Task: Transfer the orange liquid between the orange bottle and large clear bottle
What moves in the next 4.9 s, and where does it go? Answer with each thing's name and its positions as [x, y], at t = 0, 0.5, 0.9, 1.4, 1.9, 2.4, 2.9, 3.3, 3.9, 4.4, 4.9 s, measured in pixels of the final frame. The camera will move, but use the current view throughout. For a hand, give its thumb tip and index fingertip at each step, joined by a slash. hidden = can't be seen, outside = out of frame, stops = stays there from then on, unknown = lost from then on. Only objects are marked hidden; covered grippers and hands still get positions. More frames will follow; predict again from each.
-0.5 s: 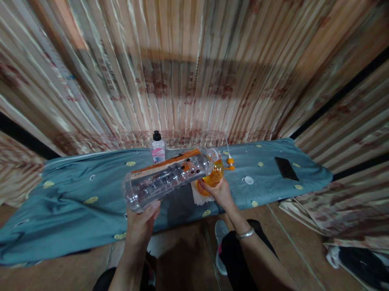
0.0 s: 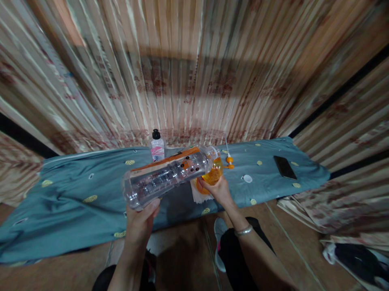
left hand: [162, 196]/[149, 180] [163, 196]/[151, 181] [162, 197]/[153, 189] [163, 196]/[152, 187] [163, 196]/[153, 191] [163, 197]/[153, 193] [163, 197]/[153, 188] [163, 196]/[151, 181] [161, 195]/[152, 177] [162, 193]/[152, 178] [161, 194]/[150, 174]

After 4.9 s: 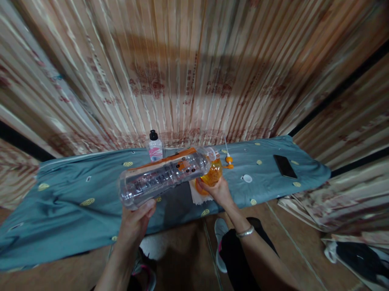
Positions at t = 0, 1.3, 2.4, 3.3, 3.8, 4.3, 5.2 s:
left hand: [158, 198]/[148, 177] [159, 200]/[149, 185] [159, 199]/[150, 195] [160, 200]/[150, 193] [160, 200]/[150, 195] [162, 203]/[152, 193] [164, 201]/[152, 191]

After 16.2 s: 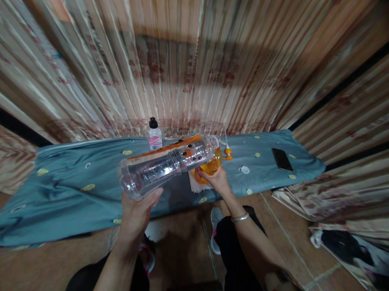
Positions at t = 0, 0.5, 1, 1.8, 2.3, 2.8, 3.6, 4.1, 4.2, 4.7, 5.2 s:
left hand: [167, 187]/[154, 187] [168, 186]/[154, 185] [167, 186]/[154, 186] [167, 187]/[153, 188] [166, 186]/[156, 186] [165, 185]/[156, 185] [165, 185]/[156, 179] [166, 186]/[155, 176] [166, 185]/[156, 179] [166, 186]/[154, 169] [164, 185]/[154, 175]

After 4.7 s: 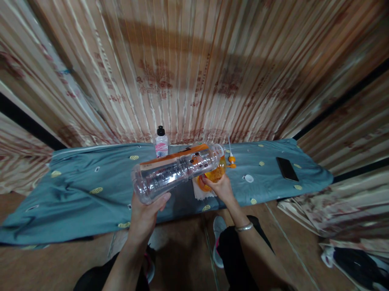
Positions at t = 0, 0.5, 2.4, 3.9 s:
left hand: [173, 191]/[162, 175] [171, 191]/[161, 180] [171, 191]/[164, 185] [173, 191]/[156, 172]
right hand: [202, 178]/[211, 172] [210, 176]/[210, 170] [213, 173]/[211, 165] [203, 175]/[211, 169]

